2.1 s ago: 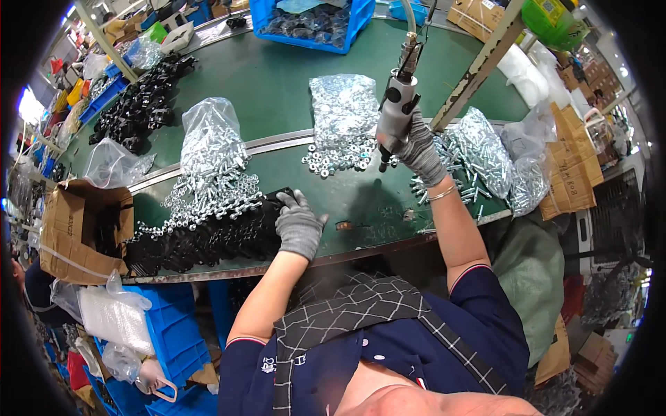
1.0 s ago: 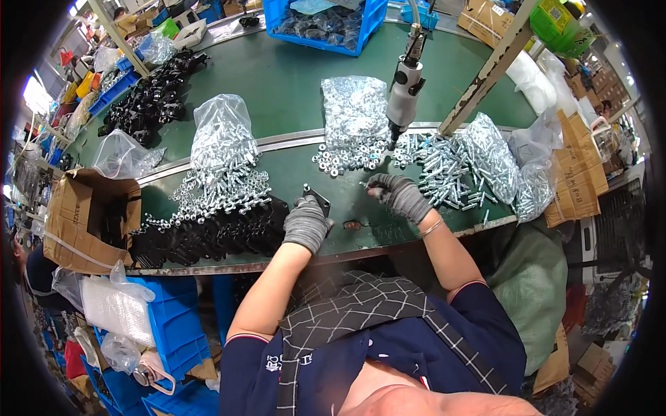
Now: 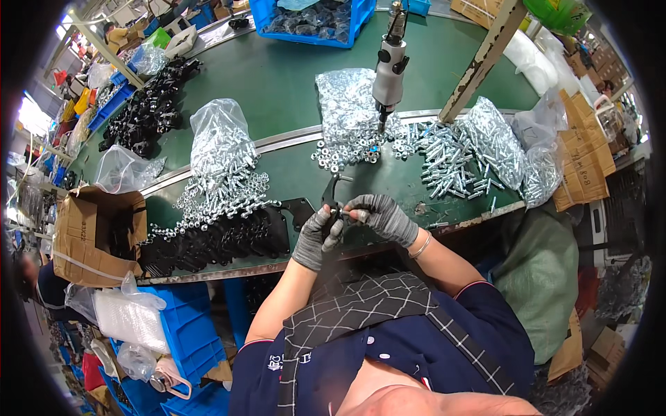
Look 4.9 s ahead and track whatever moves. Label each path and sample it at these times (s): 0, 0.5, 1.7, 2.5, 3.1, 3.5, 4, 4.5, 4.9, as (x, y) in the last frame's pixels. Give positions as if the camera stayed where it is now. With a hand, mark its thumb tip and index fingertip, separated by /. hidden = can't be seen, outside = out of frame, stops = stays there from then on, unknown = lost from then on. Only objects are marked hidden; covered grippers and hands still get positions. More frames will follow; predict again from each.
left hand: (325, 207)/(339, 210) (329, 210)/(345, 210) (341, 200)/(348, 207) stops
right hand: (352, 216)/(349, 210) (358, 208)/(354, 216) (361, 198)/(357, 196) (355, 208)/(351, 201) (352, 208)/(351, 199) (354, 208)/(348, 203) (353, 212)/(349, 206) (354, 211)/(353, 206) (352, 207)/(350, 201)

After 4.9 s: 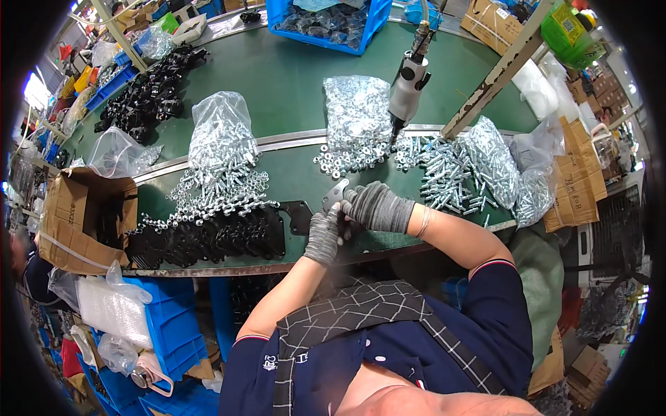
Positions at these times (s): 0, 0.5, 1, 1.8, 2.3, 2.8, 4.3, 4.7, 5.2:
silver pneumatic screwdriver: (408, 88) (408, 88) (408, 88) (408, 88) (408, 88) (410, 84) (386, 166) (410, 118) (404, 101)
black metal bracket plate: (298, 215) (298, 215) (298, 215) (298, 215) (298, 215) (298, 215) (298, 215) (298, 215) (317, 215)
left hand: (339, 201)/(343, 212) (338, 201)/(344, 215) (340, 203)/(347, 216) (340, 199)/(348, 215) (339, 201)/(347, 215) (341, 202)/(351, 210) (334, 209)/(344, 216) (297, 243)/(283, 236) (322, 239)/(305, 216)
right hand: (352, 213)/(350, 207) (354, 216)/(351, 210) (352, 214)/(351, 210) (350, 217)/(353, 206) (349, 220)/(349, 206) (402, 100)/(422, 73) (371, 180)/(375, 136) (386, 135)/(404, 106) (432, 177)/(430, 167)

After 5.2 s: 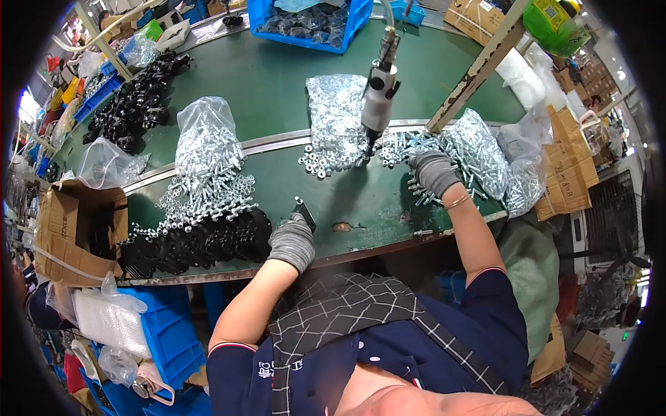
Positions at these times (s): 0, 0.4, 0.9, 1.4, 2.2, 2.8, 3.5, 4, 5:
silver pneumatic screwdriver: (379, 99) (379, 99) (379, 99) (379, 99) (379, 99) (379, 99) (379, 99) (386, 93) (345, 178)
black metal bracket plate: (305, 216) (305, 203) (322, 200) (317, 205) stops
silver bolt: hidden hidden (342, 218) (329, 222) hidden hidden hidden (332, 207) hidden
left hand: (312, 240)/(293, 218) (301, 217)/(291, 209) (323, 209)/(335, 219) (316, 215)/(330, 216) (320, 202)/(326, 211) (318, 200)/(323, 215) (319, 200)/(324, 213) (320, 201)/(329, 211) (320, 203)/(329, 208)
right hand: (419, 172)/(416, 162) (381, 186)/(379, 182) (350, 218)/(346, 211) (340, 219)/(337, 218) (337, 210)/(336, 201) (336, 215)/(328, 205) (333, 215)/(330, 206) (383, 92)/(395, 73) (329, 188)/(336, 153)

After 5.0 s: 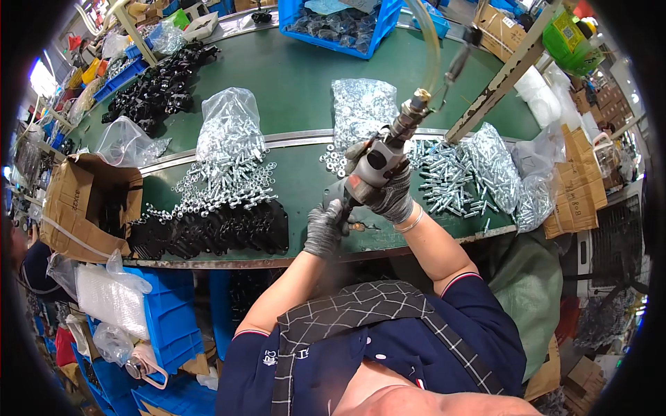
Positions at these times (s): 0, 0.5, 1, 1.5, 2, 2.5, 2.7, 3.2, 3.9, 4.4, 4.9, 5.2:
silver pneumatic screwdriver: (373, 172) (411, 127) (415, 89) (415, 89) (415, 89) (415, 89) (415, 89) (415, 89) (415, 89) (415, 89) (420, 93) (389, 133)
black metal bracket plate: hidden (278, 224) (311, 206) (320, 193) (334, 194) (332, 200) (331, 198) (349, 196) (343, 196) (344, 195) (349, 195) (341, 202)
left hand: (338, 199)/(346, 206) (270, 247)/(256, 228) (308, 224)/(296, 208) (325, 203)/(321, 210) (333, 202)/(344, 210) (324, 212)/(343, 214) (327, 206)/(343, 209) (350, 200)/(359, 210) (346, 199)/(355, 207) stops
right hand: (352, 184)/(361, 151) (387, 135)/(405, 111) (416, 171)/(419, 158) (393, 188)/(397, 179) (363, 216)/(358, 207) (355, 220)/(353, 211) (356, 221)/(354, 212) (371, 167)/(375, 164) (363, 214)/(357, 208) (360, 212)/(356, 204) (438, 96)/(426, 76) (380, 148)/(383, 119)

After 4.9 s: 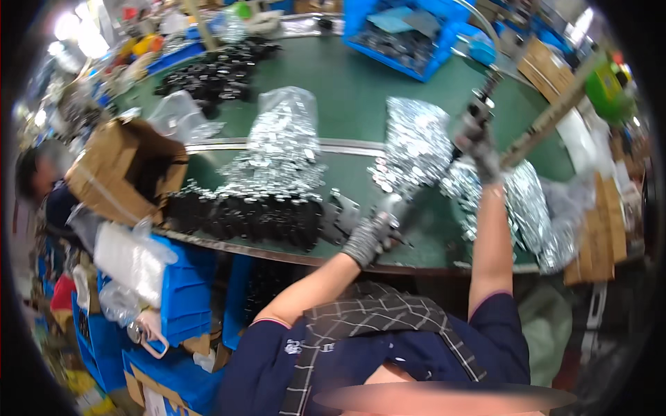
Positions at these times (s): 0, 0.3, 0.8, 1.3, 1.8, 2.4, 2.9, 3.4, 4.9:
silver pneumatic screwdriver: (472, 125) (444, 157) (436, 182) (430, 190) (469, 150) (464, 129) stops
black metal bracket plate: (342, 214) (342, 214) (342, 214) (342, 214) (342, 214) (354, 205) (368, 209) (368, 213) (376, 210)
left hand: (387, 213)/(394, 226) (383, 213)/(390, 225) (384, 216)/(390, 225) (385, 217)/(390, 225) (340, 240)/(326, 219) (352, 214)/(346, 209) (367, 214)/(375, 226) (357, 217)/(375, 221) (381, 214)/(384, 226)
right hand: (487, 130)/(477, 109) (430, 170)/(436, 143) (412, 201)/(430, 168) (404, 210)/(416, 175) (444, 157)/(459, 138) (461, 204)/(464, 196) (397, 223)/(395, 221) (388, 229)/(387, 228) (392, 227)/(391, 221)

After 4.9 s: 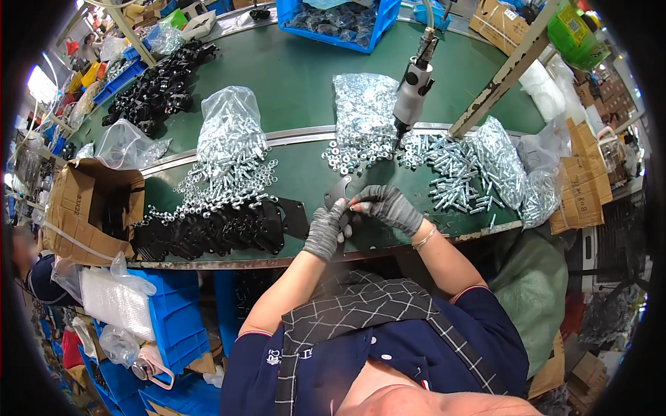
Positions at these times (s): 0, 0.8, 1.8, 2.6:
silver pneumatic screwdriver: (412, 94) (412, 94) (394, 141) (375, 177)
right hand: (358, 211)/(355, 204) (356, 212)/(359, 204) (379, 140)/(385, 116) (356, 185)/(361, 153)

